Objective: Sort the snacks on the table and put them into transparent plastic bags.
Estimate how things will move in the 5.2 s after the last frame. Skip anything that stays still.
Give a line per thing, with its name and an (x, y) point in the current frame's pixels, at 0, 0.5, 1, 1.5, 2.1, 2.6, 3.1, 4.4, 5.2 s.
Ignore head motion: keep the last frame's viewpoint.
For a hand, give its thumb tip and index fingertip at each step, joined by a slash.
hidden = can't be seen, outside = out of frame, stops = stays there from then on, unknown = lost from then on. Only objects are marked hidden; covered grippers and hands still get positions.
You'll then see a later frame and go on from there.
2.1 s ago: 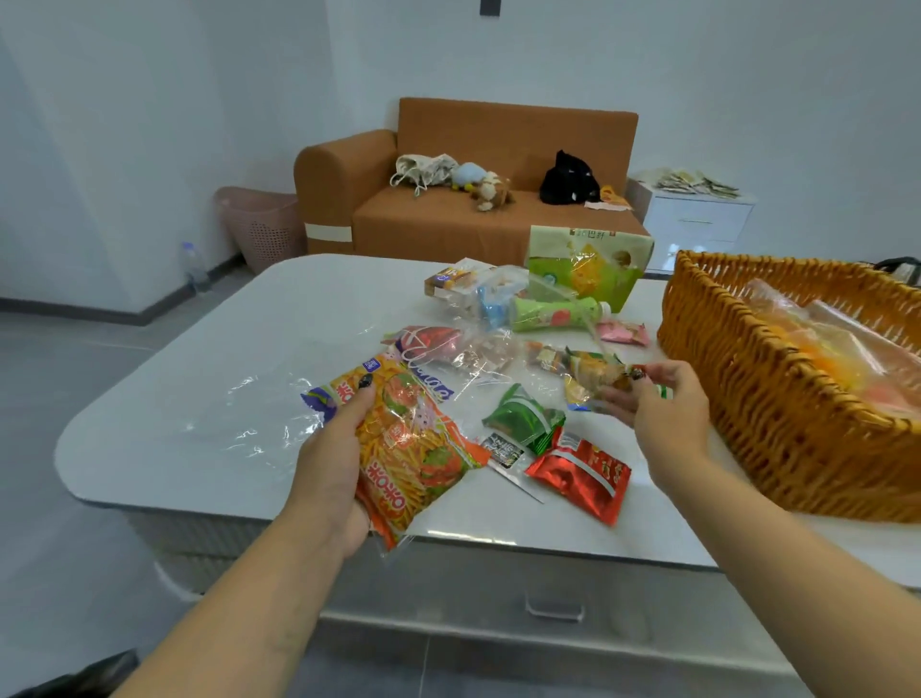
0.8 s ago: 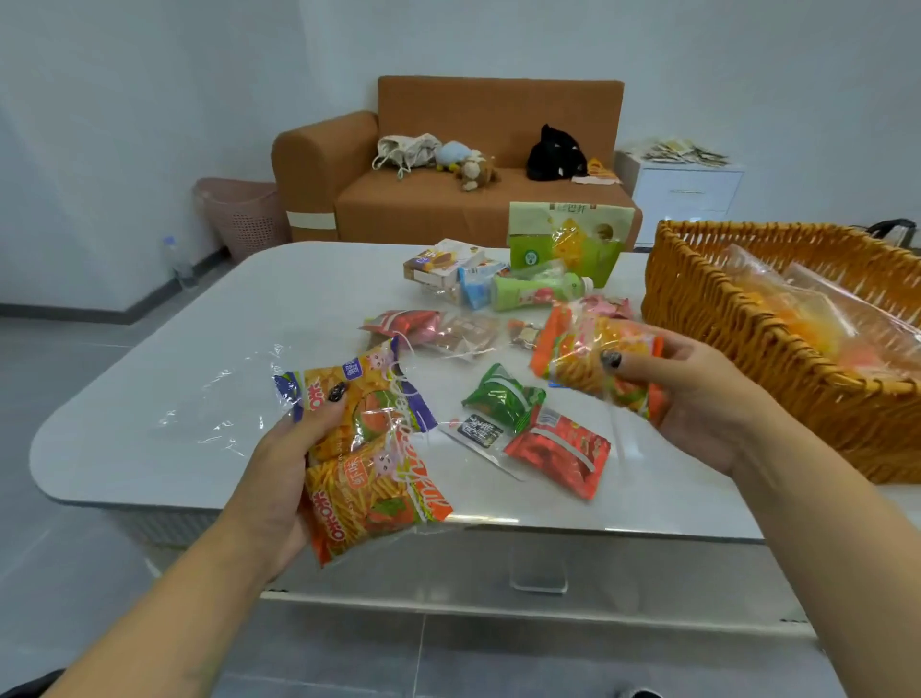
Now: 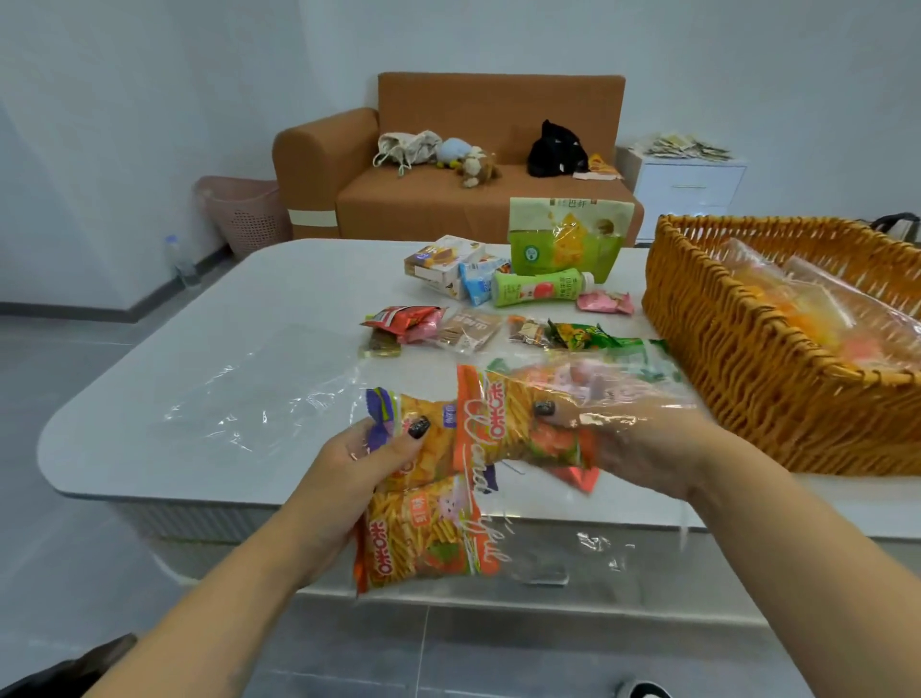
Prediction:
clear plastic bag with snack packets: (482, 482) (473, 487) (484, 512) (394, 414) (372, 372) (352, 362) (381, 368) (426, 350) (418, 314)
orange snack packet: (521, 420) (471, 414) (438, 461) (338, 393) (317, 366) (294, 356) (327, 359) (383, 338) (366, 338)
green snack packet: (501, 390) (501, 390) (501, 390) (501, 390) (493, 385) (488, 378) (561, 315) (562, 356) (585, 379)
green snack packet: (578, 335) (578, 335) (578, 335) (578, 335) (578, 335) (578, 335) hidden (556, 329) (543, 341)
left hand: (434, 440)/(429, 426) (421, 427)/(427, 402) (459, 462)/(459, 449) (354, 383)/(352, 393) (340, 346)/(330, 370) (311, 337)/(299, 364) (348, 342)/(334, 363) (402, 322)/(383, 339) (350, 318)/(397, 312)
right hand: (545, 422)/(520, 389) (506, 432)/(476, 404) (474, 479)/(464, 463) (561, 413)/(560, 398) (505, 408)/(511, 370) (490, 385)/(497, 358) (589, 297)/(562, 297) (553, 330)/(573, 335) (585, 344)/(584, 355)

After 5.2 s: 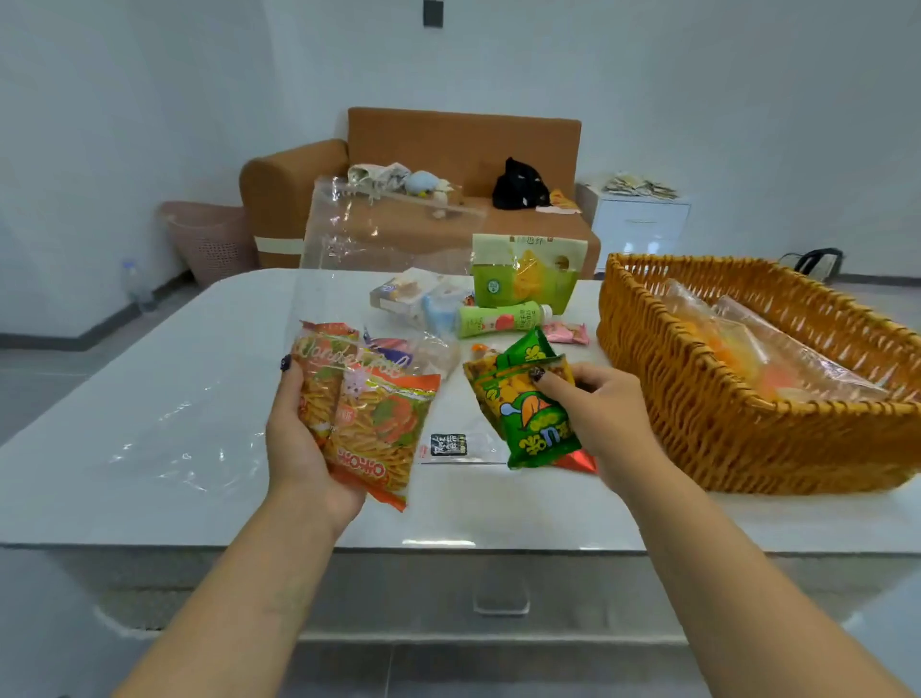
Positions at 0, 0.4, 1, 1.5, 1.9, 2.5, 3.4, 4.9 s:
clear plastic bag with snack packets: (377, 353) (410, 423) (359, 397) (327, 393) (357, 399) (404, 412) (425, 473) (441, 496)
orange snack packet: (325, 377) (367, 425) (332, 394) (298, 393) (326, 398) (341, 414) (347, 442) (368, 464)
green snack packet: (532, 414) (510, 442) (471, 439) (510, 398) (484, 419) (574, 368) (525, 448) (481, 450)
green snack packet: (497, 377) (512, 388) (460, 382) (429, 403) (436, 426) (539, 374) (470, 501) (492, 554)
left hand: (309, 358)/(357, 351) (345, 412)/(421, 416) (310, 402)/(390, 388) (278, 400)/(365, 378) (301, 406)/(379, 390) (337, 407)/(390, 411) (366, 428)/(377, 428) (378, 480)/(409, 449)
right hand: (535, 380)/(535, 389) (519, 416)/(511, 422) (479, 401)/(465, 399) (492, 427)/(495, 388) (492, 419)/(489, 403) (569, 358)/(562, 344) (503, 455)/(481, 401) (497, 445)/(487, 398)

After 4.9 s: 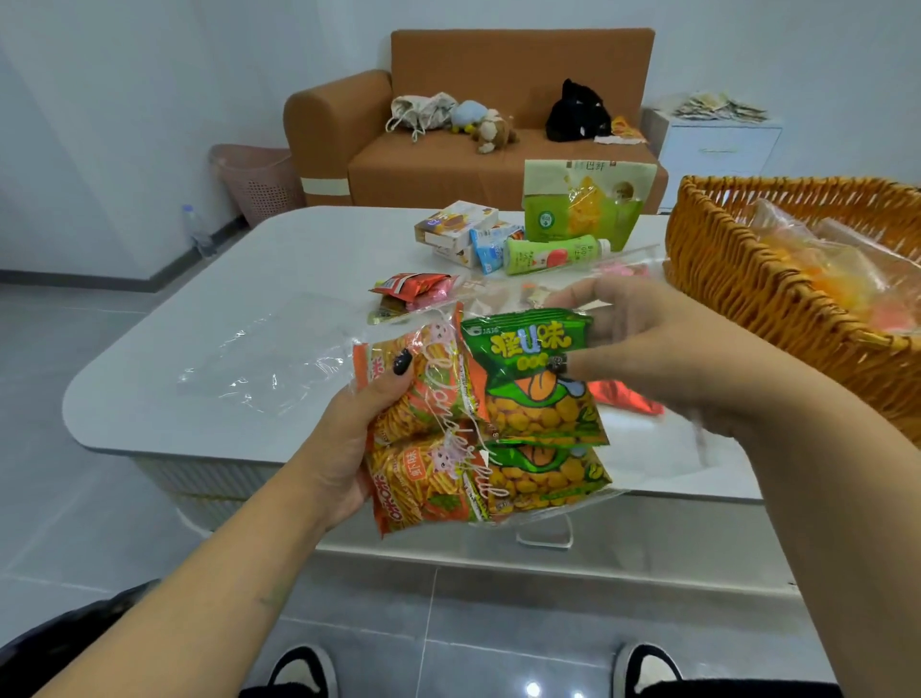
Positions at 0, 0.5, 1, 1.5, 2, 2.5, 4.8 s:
clear plastic bag with snack packets: (489, 417) (489, 424) (495, 429) (480, 356) (479, 339) (498, 348) (465, 367)
orange snack packet: (413, 381) (409, 386) (417, 395) (402, 367) (426, 364) (435, 363) hidden
green snack packet: (532, 377) (520, 373) (514, 382) (478, 308) (468, 291) (492, 298) (475, 271)
green snack packet: (544, 476) (547, 470) (545, 477) (526, 380) (526, 335) (549, 350) (451, 345)
green snack packet: (673, 319) (673, 319) (673, 319) (673, 319) (651, 319) (643, 322) (556, 334)
left hand: (424, 394)/(456, 371) (420, 391)/(456, 376) (420, 389)/(455, 380) (374, 344)/(444, 340) (405, 340)/(473, 335) (416, 343)/(476, 338) (501, 372)/(511, 405)
right hand: (550, 371)/(541, 320) (520, 348)/(503, 322) (546, 405)/(524, 362) (663, 338)/(654, 331) (623, 348)/(650, 320) (621, 347)/(653, 306) (541, 323)/(514, 323)

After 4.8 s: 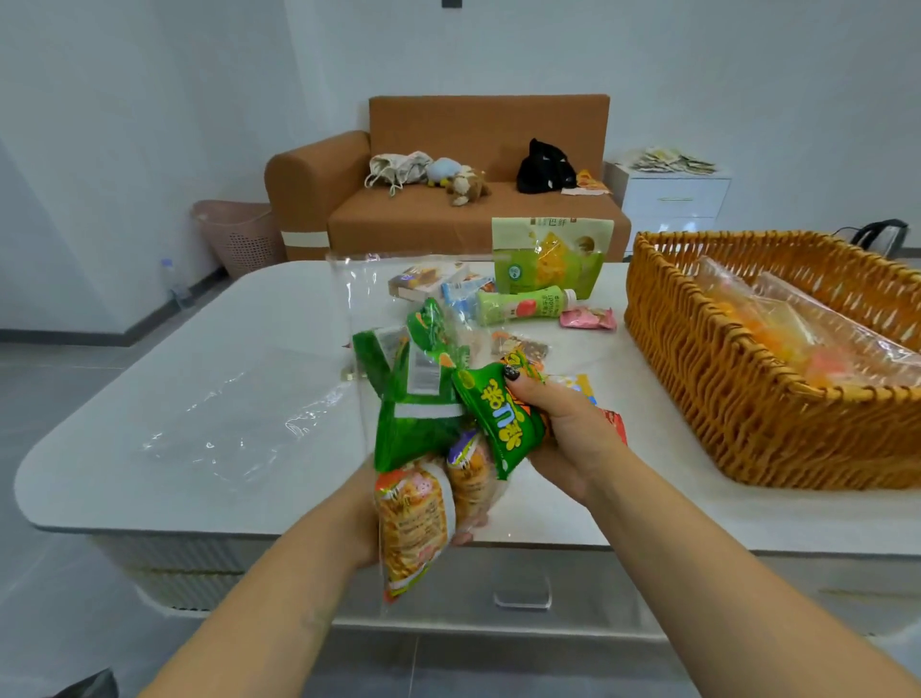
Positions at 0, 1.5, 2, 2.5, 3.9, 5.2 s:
clear plastic bag with snack packets: (429, 432) (465, 432) (475, 426) (463, 440) (504, 463) (504, 554)
green snack packet: (436, 338) (471, 356) hidden hidden hidden hidden
green snack packet: (414, 410) (460, 425) (465, 430) (453, 448) (476, 451) (476, 524)
green snack packet: (502, 410) (487, 269) (492, 336) (474, 328) (545, 428) (549, 505)
left hand: (462, 437)/(476, 467) (485, 379)/(483, 364) (476, 384)/(488, 368) (480, 393)/(483, 384) (456, 393)/(424, 389) (466, 468)/(461, 462)
right hand: (502, 384)/(478, 384) (507, 242)/(494, 237) (454, 317)/(463, 310) (469, 308)/(442, 307) (582, 379)/(567, 363) (548, 460)/(568, 472)

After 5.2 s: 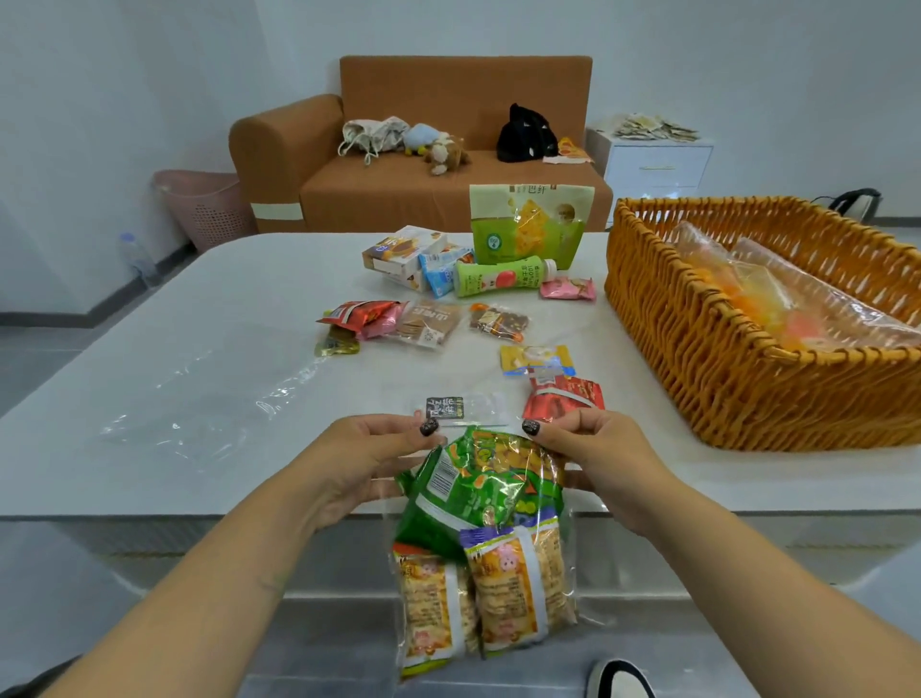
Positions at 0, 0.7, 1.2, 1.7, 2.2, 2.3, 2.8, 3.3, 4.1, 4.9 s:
clear plastic bag with snack packets: (482, 525) (468, 513) (468, 467) (450, 534) (425, 583) (424, 589) (433, 579) (439, 554) (423, 468) (442, 490)
green snack packet: (453, 496) (445, 483) (425, 434) (436, 486) (414, 525) (421, 526) (421, 507) (425, 484) (381, 427) (390, 462)
green snack packet: (527, 475) (516, 471) (516, 414) (529, 513) (508, 566) (512, 568) (524, 562) (525, 549) (466, 417) (472, 430)
left hand: (441, 441)/(438, 436) (426, 402)/(432, 408) (454, 524)/(457, 456) (439, 579)/(452, 504) (406, 609)/(437, 536) (409, 619)/(441, 544) (435, 559)/(445, 540) (436, 531)/(443, 503) (400, 433)/(408, 430) (394, 393)/(402, 389)
right hand: (526, 431)/(545, 441) (526, 436)/(529, 431) (527, 373)/(537, 362) (520, 398)/(497, 399) (436, 475)/(440, 481) (443, 471)/(445, 485) (454, 460)/(442, 445) (467, 460)/(477, 468) (492, 406)/(498, 414) (484, 387)/(473, 390)

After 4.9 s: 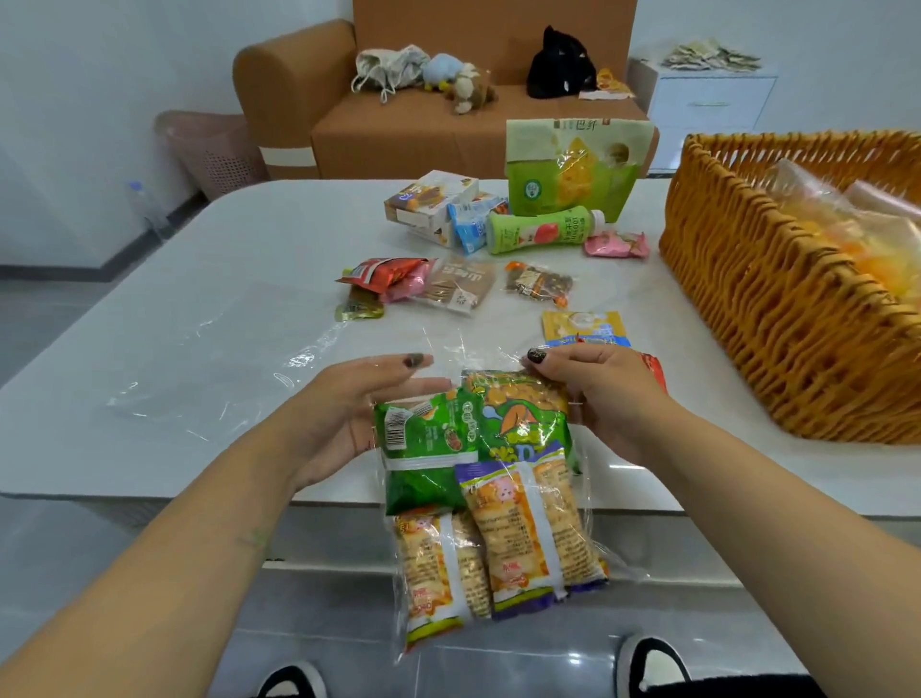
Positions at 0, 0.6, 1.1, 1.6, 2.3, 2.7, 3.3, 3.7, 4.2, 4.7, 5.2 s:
clear plastic bag with snack packets: (486, 482) (499, 452) (508, 446) (524, 437) (536, 474) (542, 489) (562, 480) (555, 475) (546, 480) (547, 482) (539, 481)
green snack packet: (426, 449) (452, 408) (456, 405) (472, 407) (479, 431) (479, 442) (454, 398) (529, 401) (522, 412) (509, 432) (486, 443)
green snack packet: (521, 414) (542, 382) (548, 382) (566, 371) (567, 396) (565, 401) (578, 394) (576, 405) (585, 405) (590, 417) (579, 423)
left hand: (432, 371)/(438, 364) (423, 351)/(451, 324) (413, 336)/(443, 313) (415, 349)/(457, 322) (414, 379)/(432, 397) (491, 303)/(498, 300) (624, 466)/(544, 369) (611, 470)/(522, 384) (607, 510)/(505, 372) (564, 474)/(480, 373) (444, 375)/(454, 383)
right hand: (533, 364)/(521, 367) (570, 339)/(547, 327) (577, 342)/(555, 327) (607, 336)/(573, 312) (605, 376)/(597, 378) (603, 375)/(598, 386) (634, 362)/(585, 348) (600, 400)/(543, 368) (616, 366)/(622, 383) (597, 403)/(592, 411) (595, 402)/(593, 406)

